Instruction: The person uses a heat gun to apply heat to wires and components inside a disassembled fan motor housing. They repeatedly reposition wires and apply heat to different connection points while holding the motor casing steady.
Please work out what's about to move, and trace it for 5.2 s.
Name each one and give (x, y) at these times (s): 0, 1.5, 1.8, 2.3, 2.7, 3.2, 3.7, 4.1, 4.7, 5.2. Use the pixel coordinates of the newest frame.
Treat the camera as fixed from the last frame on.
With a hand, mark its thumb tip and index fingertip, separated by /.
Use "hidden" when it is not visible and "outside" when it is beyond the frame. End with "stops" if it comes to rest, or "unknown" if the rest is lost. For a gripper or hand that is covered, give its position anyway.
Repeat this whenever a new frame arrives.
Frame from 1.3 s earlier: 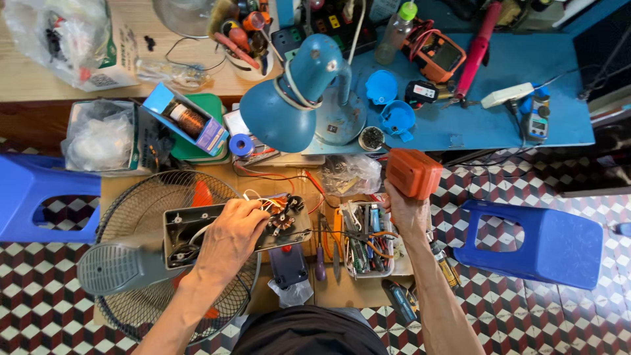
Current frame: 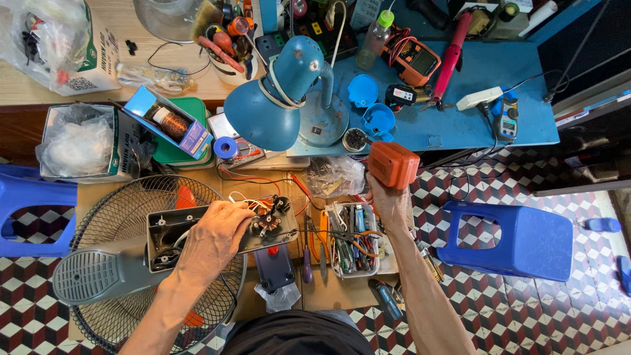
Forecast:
orange soldering gun: (392, 166) (331, 263) (327, 262) (332, 262) (328, 261) (333, 261) (331, 263) (329, 266) (329, 272) (326, 273)
left hand: (248, 224)/(249, 211) (253, 216)/(250, 209) (251, 216)/(248, 210) (252, 217)/(246, 213) (252, 215)/(246, 212) (252, 217)/(246, 213) (252, 217)/(246, 213) (255, 225)/(249, 219) (254, 232)/(252, 225) (254, 234)/(250, 228)
right hand: (365, 168)/(368, 167) (315, 286)/(303, 274) (300, 277)/(306, 257) (324, 285)/(301, 275) (306, 282)/(306, 264) (317, 285)/(301, 273) (321, 284)/(302, 271) (319, 288)/(304, 275) (307, 294)/(300, 287) (301, 290)/(299, 280)

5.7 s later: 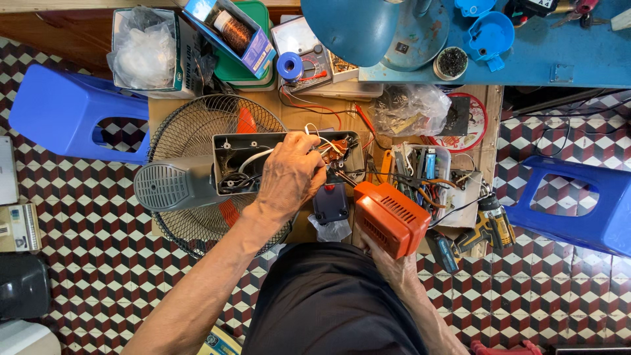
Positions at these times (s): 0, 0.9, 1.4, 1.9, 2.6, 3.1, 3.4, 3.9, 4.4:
orange soldering gun: (391, 218) (389, 214) (388, 214) (389, 212) (388, 211) (387, 210) (393, 214) (392, 213) (408, 231)
right hand: (364, 235)/(360, 227) (365, 234)/(360, 227) (360, 226)/(368, 203) (373, 233)/(355, 221) (364, 231)/(355, 219) (364, 230)/(354, 219) (361, 226)/(371, 207) (360, 230)/(357, 219) (414, 241)/(400, 217)

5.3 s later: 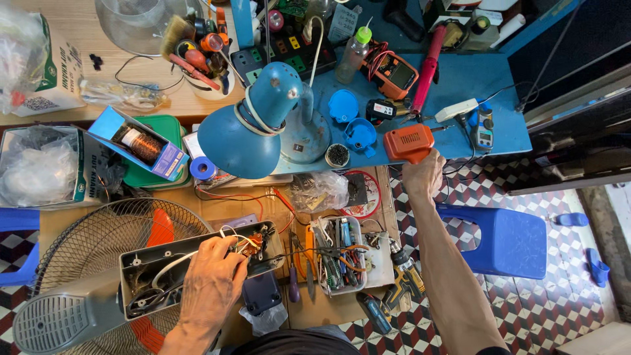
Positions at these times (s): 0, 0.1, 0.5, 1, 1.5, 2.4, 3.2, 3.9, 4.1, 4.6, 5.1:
left hand: (246, 264)/(240, 260) (246, 262)/(241, 258) (243, 255)/(239, 253) (246, 256)/(241, 251) (246, 254)/(240, 251) (242, 240)/(236, 231) (247, 226)/(239, 224) (248, 228)/(246, 221) (246, 228)/(243, 221) (249, 228)/(239, 223) (242, 224)/(245, 215)
right hand: (405, 158)/(432, 143) (405, 155)/(432, 140) (391, 183)/(403, 164) (259, 260)/(263, 223) (263, 236)/(261, 215) (264, 231)/(263, 218) (263, 228)/(262, 219) (262, 227)/(262, 222) (260, 227)/(261, 223) (262, 225)/(264, 222) (263, 222)/(264, 220)

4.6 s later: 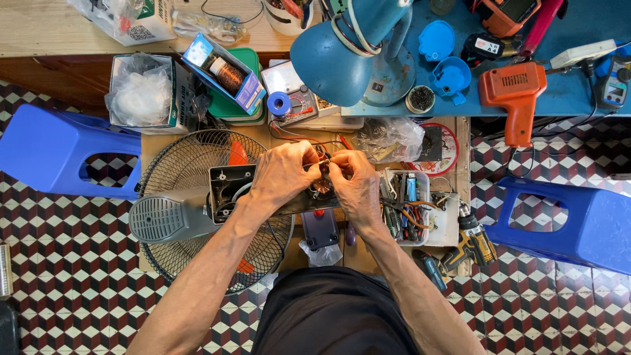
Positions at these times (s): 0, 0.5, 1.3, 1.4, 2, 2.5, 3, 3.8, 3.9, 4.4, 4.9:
orange soldering gun: (513, 90) (513, 90) (513, 90) (517, 86) (540, 125) (458, 152) (455, 154) (458, 149) (460, 148) (463, 144) (463, 142)
right hand: (333, 165)/(335, 163) (334, 163)/(334, 162) (521, 114)/(568, 107) (499, 123)/(549, 109) (485, 134)/(489, 134) (431, 149)/(458, 128) (427, 147)/(441, 138) (426, 139)/(439, 132) (428, 139)/(444, 131) (429, 137)/(449, 126) (429, 136)/(451, 123)

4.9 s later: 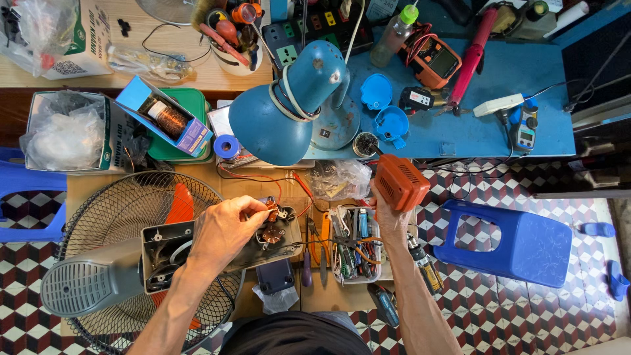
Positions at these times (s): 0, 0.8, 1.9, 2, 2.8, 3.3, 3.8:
orange soldering gun: (401, 182) (405, 207) (347, 254) stops
right hand: (370, 179)/(389, 166) (367, 209)/(374, 203) (318, 265)/(321, 271) (317, 263)/(322, 273) (319, 262)/(323, 253) (325, 267)/(329, 264) (320, 263)/(325, 262)

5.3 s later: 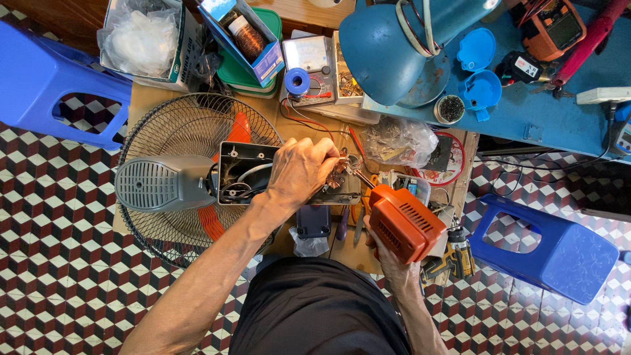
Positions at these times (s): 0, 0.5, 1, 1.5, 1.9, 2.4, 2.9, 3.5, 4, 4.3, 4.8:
orange soldering gun: (405, 224) (404, 228) (405, 230) (412, 234) (406, 232) (411, 236) (408, 243) (397, 255) (389, 250) (397, 249) (405, 247)
left hand: (337, 159)/(330, 158) (337, 159)/(330, 156) (338, 158)/(331, 157) (338, 160)/(331, 157) (338, 159)/(331, 157) (338, 158)/(331, 157) (335, 169)/(330, 163) (319, 188)/(318, 183) (317, 198)/(313, 199) (325, 187)/(319, 183) (325, 179)/(326, 171)
right hand: (373, 230)/(376, 227) (371, 229)/(380, 216) (370, 228)/(382, 214) (379, 241)/(382, 233) (372, 234)/(383, 219) (380, 242)/(391, 222) (376, 246)/(380, 239) (368, 251)/(384, 235) (362, 254)/(377, 230) (363, 249)/(380, 228) (366, 243)/(373, 230)

